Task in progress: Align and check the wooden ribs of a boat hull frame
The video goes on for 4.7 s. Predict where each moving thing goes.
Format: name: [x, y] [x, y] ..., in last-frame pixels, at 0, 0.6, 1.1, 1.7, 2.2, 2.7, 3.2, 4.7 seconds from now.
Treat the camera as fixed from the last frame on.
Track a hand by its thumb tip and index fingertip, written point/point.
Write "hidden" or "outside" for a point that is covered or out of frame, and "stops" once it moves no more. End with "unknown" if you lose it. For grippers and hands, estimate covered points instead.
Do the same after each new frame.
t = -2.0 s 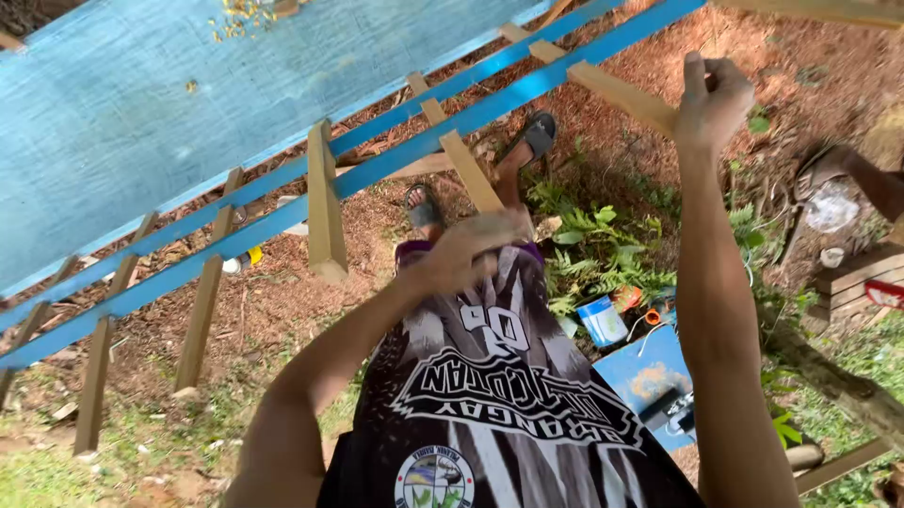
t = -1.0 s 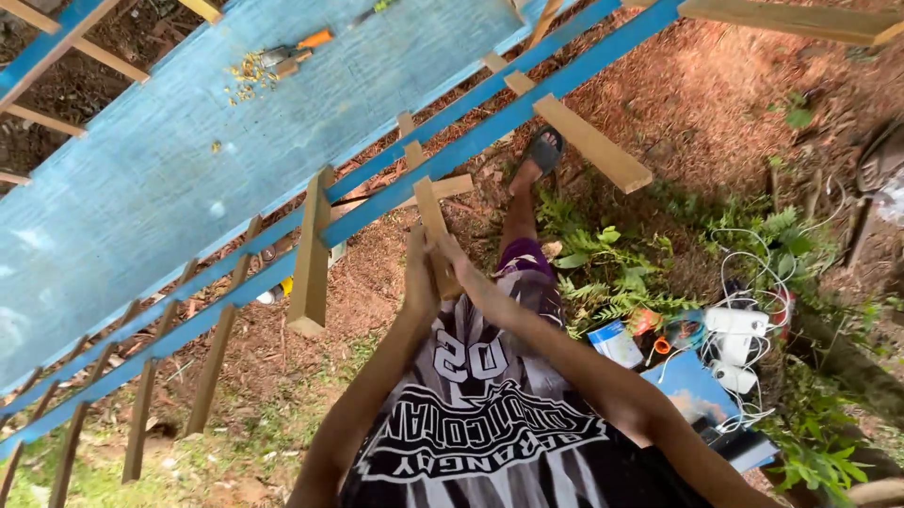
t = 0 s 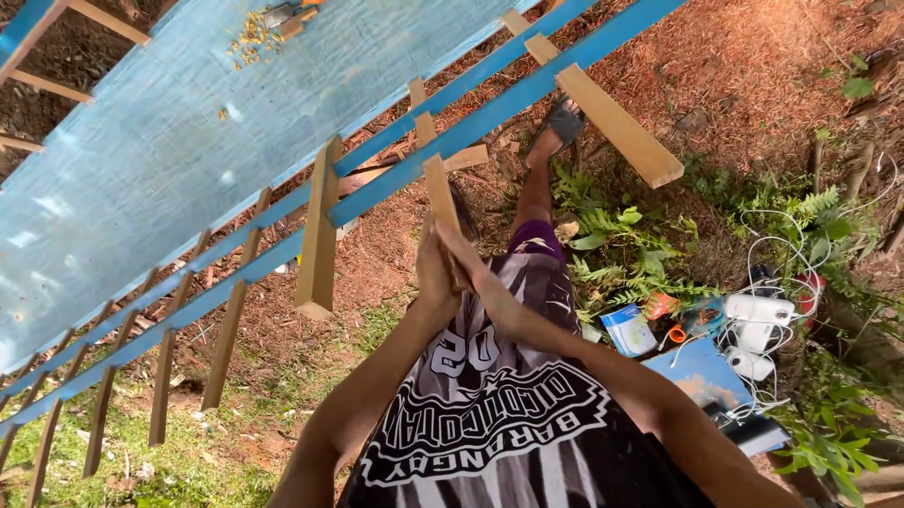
left hand: [432, 223]/[433, 209] [441, 233]/[430, 226] [437, 230]/[437, 227] [435, 202]/[443, 210] [428, 207]/[449, 203] [418, 207]/[435, 214] [450, 85]/[445, 85] [466, 211]/[432, 162]
right hand: [485, 275]/[441, 231] [430, 172]/[420, 162] [399, 171]/[406, 157] [667, 160]/[660, 158] [659, 113]/[633, 99] [626, 135]/[623, 109] [616, 124]/[593, 112] [589, 109]/[580, 87]

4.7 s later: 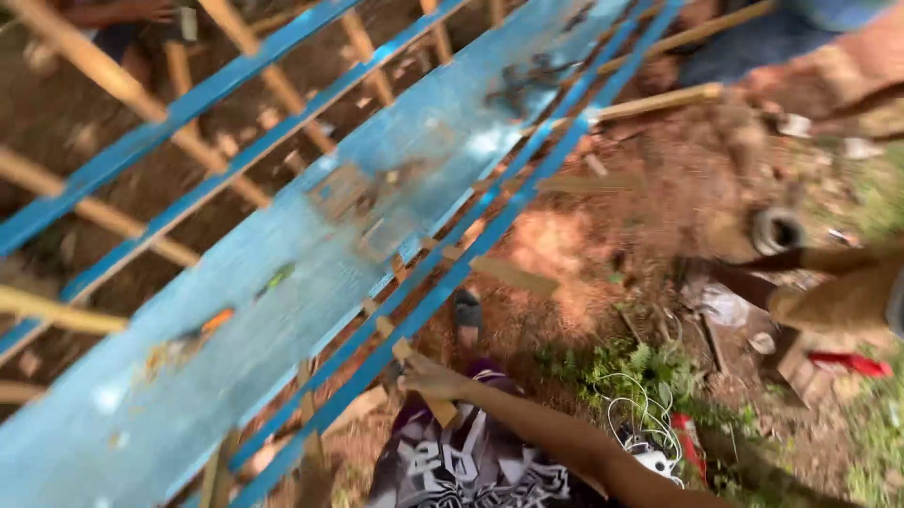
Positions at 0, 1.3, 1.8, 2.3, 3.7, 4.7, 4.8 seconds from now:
left hand: [347, 472]/[314, 435] [325, 444]/[310, 437] [319, 447]/[309, 440] [339, 426]/[325, 410] [446, 365]/[440, 345] [453, 350]/[435, 331] [465, 368]/[450, 346]
right hand: [398, 381]/[403, 356] [427, 397]/[400, 362] [386, 378]/[393, 357] [391, 385]/[398, 362] [507, 285]/[512, 282] [557, 203]/[553, 175] [558, 210]/[564, 182]

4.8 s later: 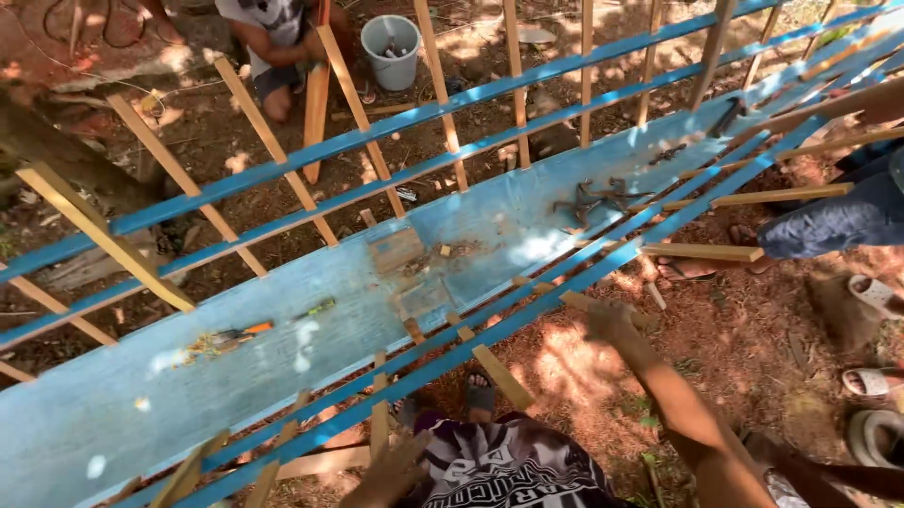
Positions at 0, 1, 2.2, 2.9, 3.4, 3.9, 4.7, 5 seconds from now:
left hand: [430, 454]/[429, 428] [427, 444]/[429, 423] [363, 449]/[363, 433] [353, 439]/[366, 416] [344, 421]/[354, 403] [356, 440]/[356, 437] [371, 492]/[377, 484] [363, 483]/[370, 458]
right hand: [581, 330]/[595, 304] [623, 330]/[623, 322] [624, 320]/[627, 312] [623, 319]/[624, 304] [624, 322]/[623, 306] [637, 316]/[647, 317] [618, 323]/[627, 316] [618, 312]/[631, 313]

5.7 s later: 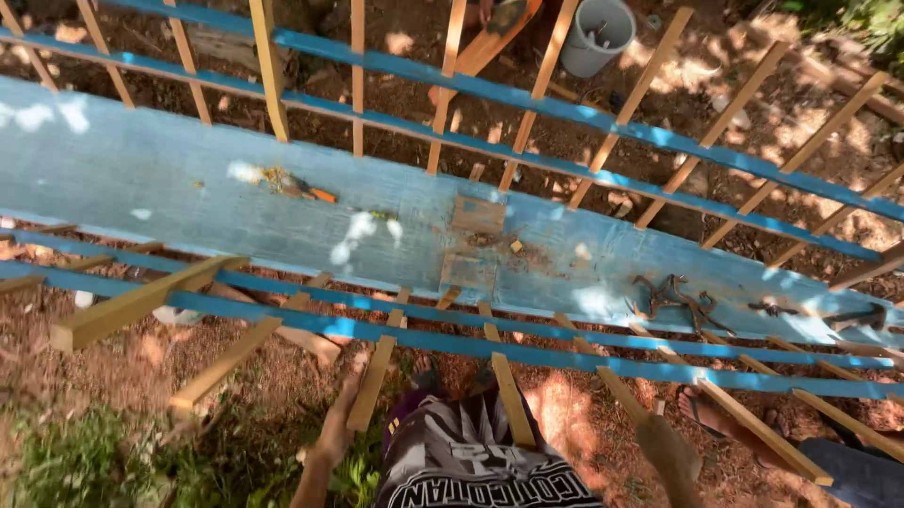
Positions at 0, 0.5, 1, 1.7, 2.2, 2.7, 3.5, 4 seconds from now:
left hand: [348, 382]/[364, 373] [334, 401]/[350, 385] [356, 361]/[368, 349] [354, 355]/[371, 356] [353, 358]/[363, 347] [391, 349]/[400, 347] [374, 354]/[368, 353] [350, 389]/[349, 383]
right hand: [644, 421]/[647, 436] [630, 436]/[641, 434] [635, 446]/[646, 438] [586, 447]/[595, 436] unknown

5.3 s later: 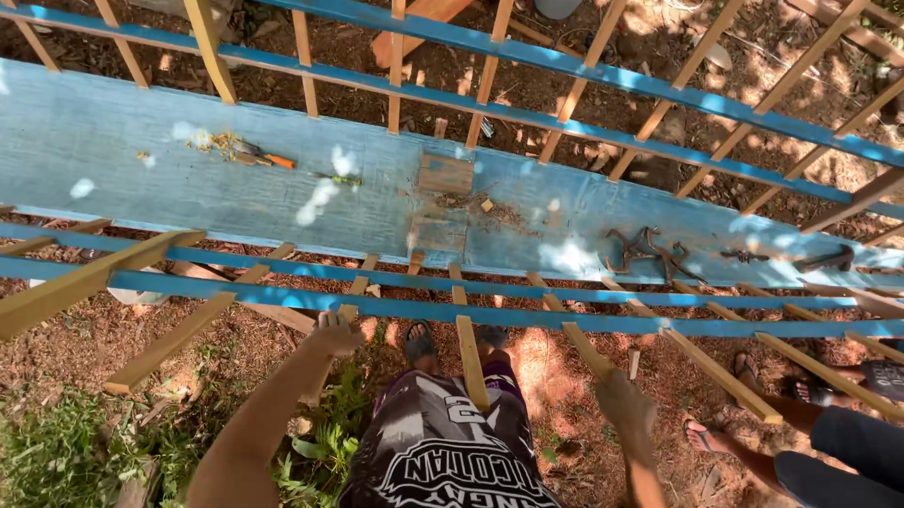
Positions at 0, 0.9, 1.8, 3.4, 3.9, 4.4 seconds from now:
left hand: [368, 332]/[341, 310] [342, 370]/[317, 360] [493, 377]/[484, 369] [443, 391]/[420, 384] [428, 387]/[430, 371] [432, 366]/[431, 361]
right hand: [601, 379]/[608, 387] [598, 375]/[609, 376] [577, 379]/[589, 360] [416, 354]/[420, 364] [438, 350]/[434, 334] [433, 329]/[424, 312]

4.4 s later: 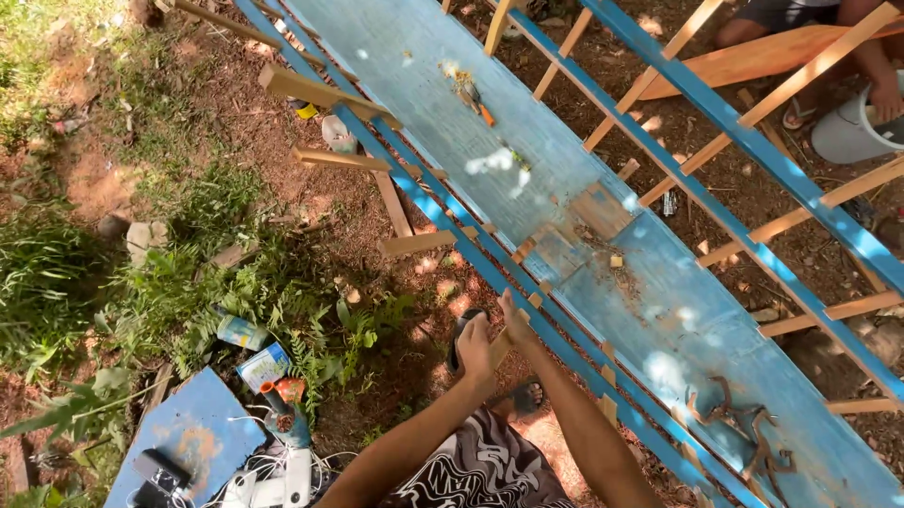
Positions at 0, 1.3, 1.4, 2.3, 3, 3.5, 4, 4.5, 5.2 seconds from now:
left hand: [485, 312]/[486, 313] [475, 311]/[486, 314] [480, 310]/[492, 314] [415, 395]/[416, 395] [425, 396]/[424, 396] [425, 436]/[414, 444] [412, 496]/[405, 493] [412, 393]/[415, 386] [403, 264]/[406, 259]
right hand: [503, 303]/[506, 288] [488, 359]/[486, 345] [498, 365]/[485, 350] [440, 363]/[438, 350] [453, 351]/[450, 355] [452, 347]/[447, 352] [455, 350]/[451, 353] [432, 384]/[442, 334] [504, 350]/[502, 345]

